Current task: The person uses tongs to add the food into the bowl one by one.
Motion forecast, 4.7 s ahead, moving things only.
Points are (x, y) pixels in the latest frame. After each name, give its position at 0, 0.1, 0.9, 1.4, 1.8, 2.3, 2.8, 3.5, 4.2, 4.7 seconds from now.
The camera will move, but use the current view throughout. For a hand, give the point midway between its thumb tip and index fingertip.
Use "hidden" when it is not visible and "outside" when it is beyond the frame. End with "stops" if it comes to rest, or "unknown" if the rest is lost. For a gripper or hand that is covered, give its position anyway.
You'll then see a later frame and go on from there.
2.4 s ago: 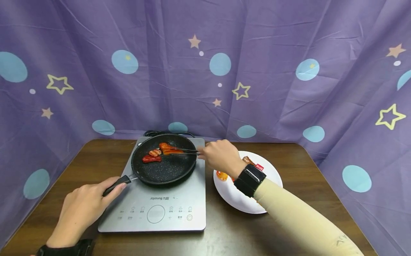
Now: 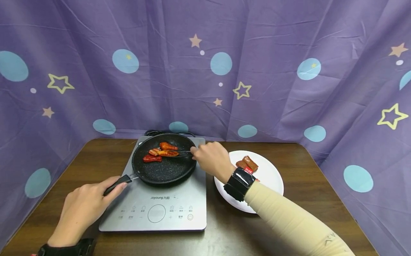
metal tongs: (183, 154) (183, 153) (183, 156) (188, 150) (230, 146) (259, 161) (258, 171) stops
right hand: (191, 156) (191, 156) (191, 159) (199, 155) (234, 150) (261, 166) (263, 177) (262, 179) stops

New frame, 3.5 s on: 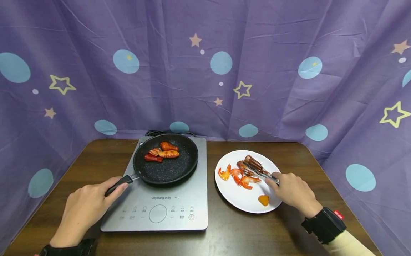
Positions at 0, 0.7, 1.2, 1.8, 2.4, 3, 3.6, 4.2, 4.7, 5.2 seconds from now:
metal tongs: (259, 172) (259, 172) (260, 173) (259, 173) (259, 172) (249, 161) (200, 154) (172, 163) (171, 163) (169, 165)
reddish-brown pork rib: (245, 168) (245, 166) (243, 166) (242, 166) (241, 165) (228, 151) (179, 150) (152, 164) stops
right hand: (263, 179) (264, 179) (264, 180) (264, 179) (264, 180) (254, 169) (213, 162) (183, 166) (180, 166) (178, 168)

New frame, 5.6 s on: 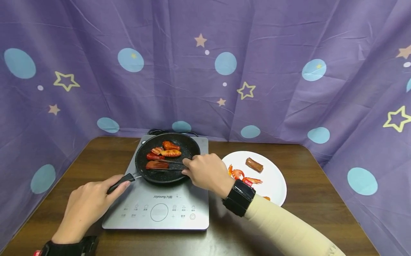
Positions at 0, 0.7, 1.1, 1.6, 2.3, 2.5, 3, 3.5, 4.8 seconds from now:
metal tongs: (172, 165) (172, 164) (185, 158) (247, 150) (269, 161) (269, 162) (269, 167) stops
right hand: (182, 169) (181, 168) (196, 162) (250, 156) (271, 165) (273, 167) (272, 172) (272, 174) (273, 177)

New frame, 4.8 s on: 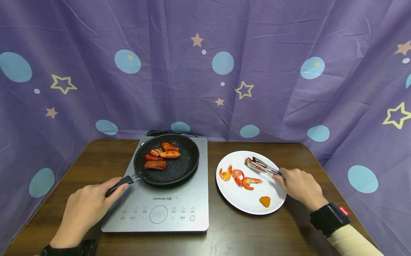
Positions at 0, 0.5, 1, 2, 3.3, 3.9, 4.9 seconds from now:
metal tongs: (266, 167) (266, 165) (243, 156) (177, 169) (172, 170) (170, 171) (246, 164)
brown pork rib: (254, 164) (253, 161) (226, 151) (163, 172) (157, 174) stops
right hand: (272, 176) (272, 174) (250, 166) (190, 173) (181, 172) (178, 173) (254, 171)

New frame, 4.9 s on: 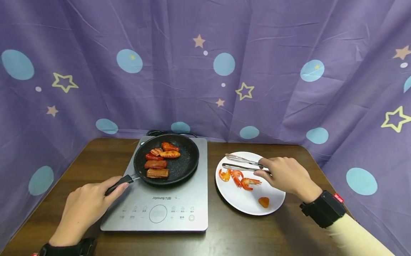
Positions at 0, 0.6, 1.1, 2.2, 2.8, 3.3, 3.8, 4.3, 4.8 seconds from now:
metal tongs: (246, 164) (268, 179) (270, 180) (268, 181) (255, 166) (221, 149) (200, 149) (197, 146) (196, 147)
large orange shrimp: (248, 183) (248, 183) (248, 183) (246, 181) (231, 164) (196, 146) (182, 149) (184, 147) (185, 147)
right hand: (254, 172) (276, 184) (278, 186) (282, 188) (267, 176) (231, 159) (209, 156) (203, 153) (202, 153)

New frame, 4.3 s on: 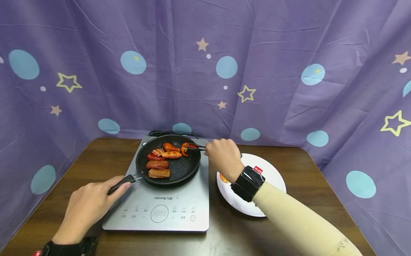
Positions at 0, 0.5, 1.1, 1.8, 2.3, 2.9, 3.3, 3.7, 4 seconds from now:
metal tongs: (198, 147) (198, 148) (202, 146) (234, 144) (251, 156) (257, 169) (258, 175) (255, 180) (253, 182)
right hand: (205, 154) (203, 154) (209, 152) (241, 154) (255, 164) (261, 176) (262, 185) (259, 189) (257, 193)

